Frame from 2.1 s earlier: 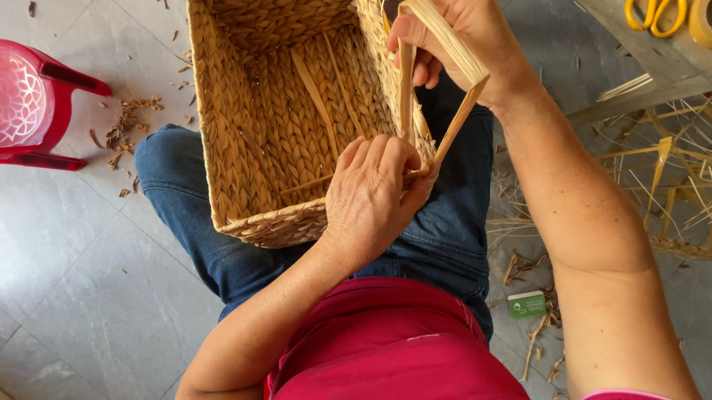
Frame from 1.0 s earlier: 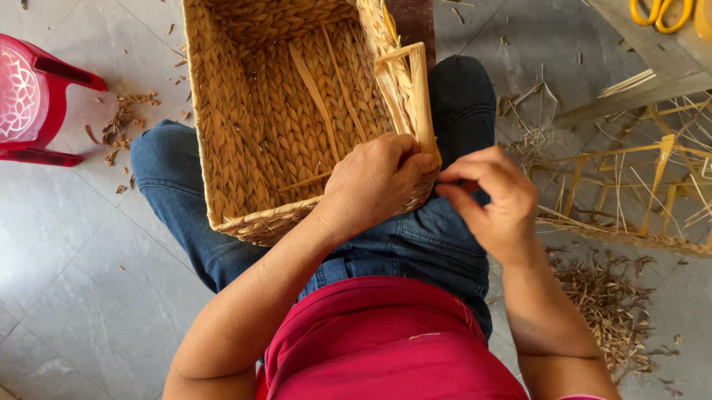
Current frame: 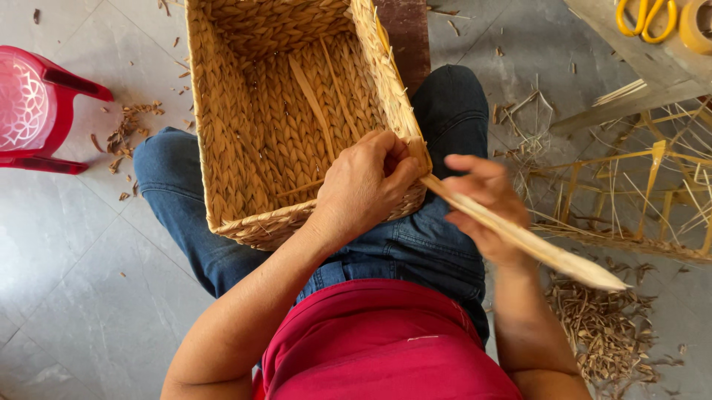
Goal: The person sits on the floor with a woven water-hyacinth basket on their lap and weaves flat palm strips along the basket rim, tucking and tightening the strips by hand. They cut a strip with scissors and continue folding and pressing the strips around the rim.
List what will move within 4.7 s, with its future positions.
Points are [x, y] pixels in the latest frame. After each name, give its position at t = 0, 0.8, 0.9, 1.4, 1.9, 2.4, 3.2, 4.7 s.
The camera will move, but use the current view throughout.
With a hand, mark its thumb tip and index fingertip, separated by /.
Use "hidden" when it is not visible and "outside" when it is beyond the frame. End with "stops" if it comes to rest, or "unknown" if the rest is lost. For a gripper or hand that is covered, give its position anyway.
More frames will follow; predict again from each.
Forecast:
woven water-hyacinth basket: [305, 111] [306, 111] [308, 113] [309, 110] [297, 98] [259, 130] [356, 84] [354, 76]
flat tan palm strip: [521, 236] [577, 196] [577, 184] [558, 111] [502, 75] [360, 45] [380, 128] [241, 60]
left hand: [413, 160]/[396, 165] [422, 180]/[417, 167] [424, 183]/[418, 172] [401, 180]/[397, 172] [397, 179]/[373, 195] [306, 246]/[294, 241] [197, 118]/[208, 115] [253, 168]/[237, 162]
right hand: [476, 214]/[471, 196] outside/[694, 234] outside/[689, 214] [671, 54]/[657, 49] [535, 10]/[526, 7] outside [407, 111]/[412, 112] [223, 65]/[224, 77]

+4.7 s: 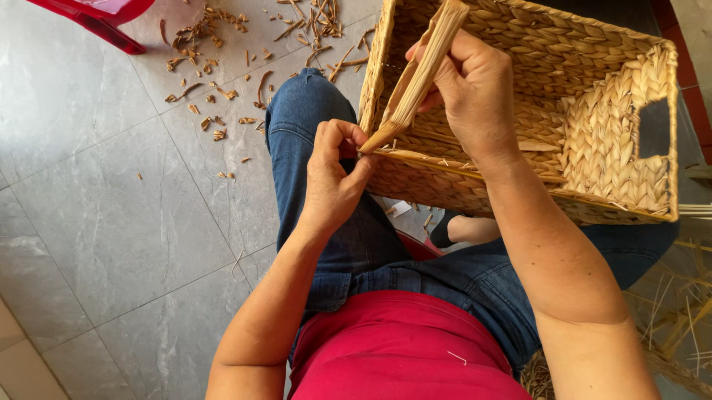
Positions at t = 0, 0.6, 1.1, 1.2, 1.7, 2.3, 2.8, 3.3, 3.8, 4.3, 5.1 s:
flat tan palm strip: [434, 47] [413, 40] [439, 51] [440, 51] [415, 49] [427, 55] [414, 54] [388, 72] [392, 88] [366, 215] [433, 287]
left hand: [370, 155]/[361, 144] [373, 152]/[353, 145] [362, 169]/[367, 154] [359, 170]/[368, 152] [359, 173]/[369, 155] [371, 153]/[361, 155] [378, 188]/[363, 179] [372, 176]/[363, 180] [353, 159]/[352, 146] [361, 149]/[357, 145] [361, 161]/[369, 140]
right hand: [422, 47]/[408, 57] [408, 53]/[395, 70] [428, 51]/[414, 64] [428, 51]/[415, 64] [405, 57]/[395, 73] [403, 75]/[395, 88] [387, 101]/[382, 105] [375, 124]/[365, 121] [380, 175]/[374, 166] [378, 338]/[367, 337] [411, 276]/[410, 259]

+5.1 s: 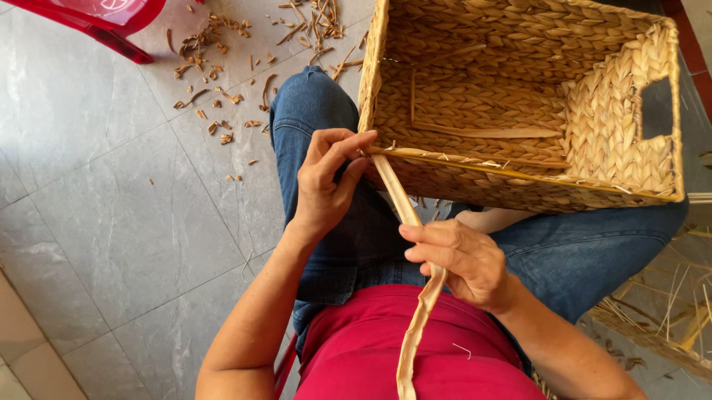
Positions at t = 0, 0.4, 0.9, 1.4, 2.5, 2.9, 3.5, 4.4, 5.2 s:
flat tan palm strip: [434, 278] [410, 278] [420, 26] [436, 22] [408, 34] [404, 37] [400, 35] [390, 68] [389, 198]
left hand: [361, 158]/[367, 136] [365, 154]/[378, 135] [379, 145]/[380, 136] [384, 154]/[379, 140] [371, 153]/[366, 138] [372, 153]/[365, 142] [372, 154]/[367, 141] [365, 135]/[362, 133] [373, 136]/[363, 135]
right hand: [412, 267]/[410, 251] [403, 292]/[400, 278] unknown

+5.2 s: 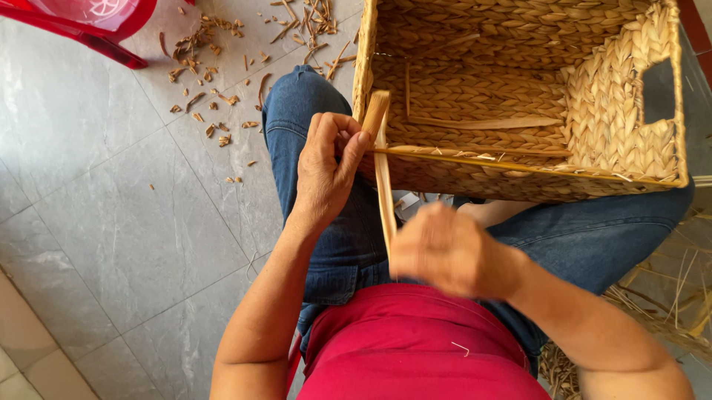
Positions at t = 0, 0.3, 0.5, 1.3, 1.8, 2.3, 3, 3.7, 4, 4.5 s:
flat tan palm strip: [385, 194] [430, 277] [412, 271] [446, 281] [362, 36] [435, 26] [441, 45] [438, 49] [430, 49] [416, 46]
left hand: [366, 132]/[357, 132] [370, 131]/[359, 131] [371, 128]/[361, 127] [368, 154]/[381, 142] [375, 136]/[372, 135] [387, 151]/[386, 132] [392, 155]/[388, 139] [386, 153]/[388, 133] [388, 149]/[378, 128] [385, 157]/[378, 136]
right hand: [403, 272]/[398, 272] outside [408, 216]/[383, 206] [424, 281]/[415, 261] unknown

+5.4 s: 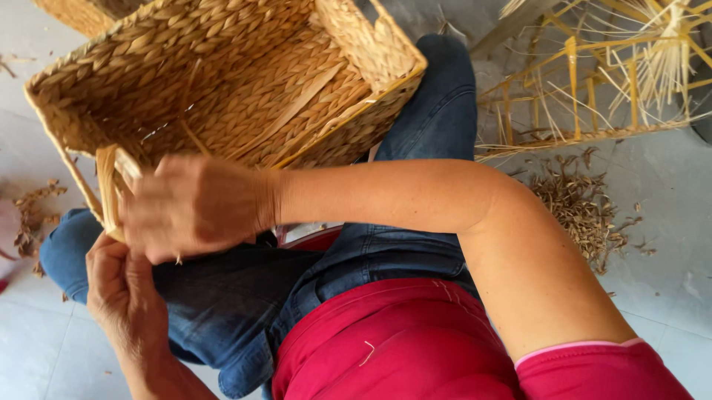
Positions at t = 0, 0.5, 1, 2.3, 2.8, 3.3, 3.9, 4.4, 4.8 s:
woven water-hyacinth basket: [234, 94] [234, 95] [245, 97] [217, 88] [232, 88] stops
flat tan palm strip: [109, 178] [122, 183] [247, 328] [90, 137] [128, 148] [130, 169] [128, 144] [144, 162] [236, 269]
left hand: [139, 244]/[146, 248] [137, 239]/[148, 238] [157, 225]/[166, 228] [186, 227]/[167, 220] [198, 224]/[183, 223] [190, 222]/[167, 220] [194, 232]/[166, 219] [178, 211]/[176, 213] [182, 214]/[175, 216]
right hand: [154, 255]/[140, 228] [187, 272]/[180, 263] [276, 305]/[239, 326] [52, 102]/[64, 105] [104, 150]/[104, 153] [98, 176]/[104, 174] [126, 132]/[141, 153] [203, 228]/[187, 218] [291, 299]/[280, 303]

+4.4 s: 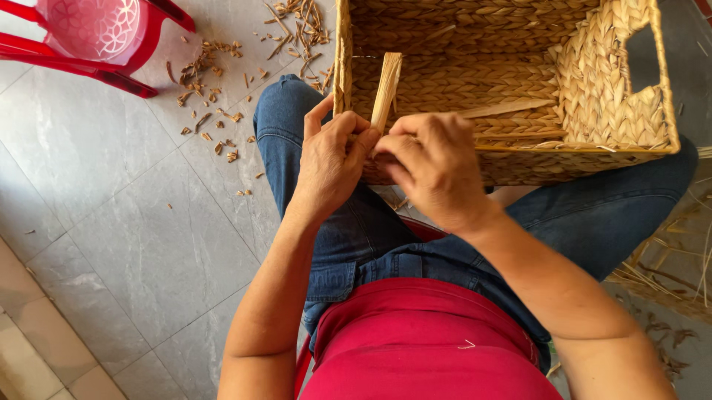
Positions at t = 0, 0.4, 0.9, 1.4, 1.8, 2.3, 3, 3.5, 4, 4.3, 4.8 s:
flat tan palm strip: [388, 80] [388, 207] [422, 212] [447, 253] [456, 206] [398, 27] [431, 58] [440, 69] [435, 101] [426, 26] [407, 52]
left hand: [373, 133]/[367, 133] [375, 136]/[365, 134] [377, 134]/[360, 129] [373, 148]/[386, 137] [384, 144]/[387, 130] [386, 156]/[385, 140] [394, 154]/[379, 151] [397, 159]/[384, 143] [386, 162]/[384, 139] [383, 144]/[381, 140] [385, 140]/[389, 137]
right hand: [385, 159]/[388, 143] [418, 262]/[414, 259] [403, 208]/[397, 201] [433, 252]/[429, 245] [404, 183]/[387, 173] outside [432, 54]/[422, 33] [445, 152]/[452, 125] [436, 157]/[438, 148] [478, 82]/[515, 21] [417, 39]/[416, 29]

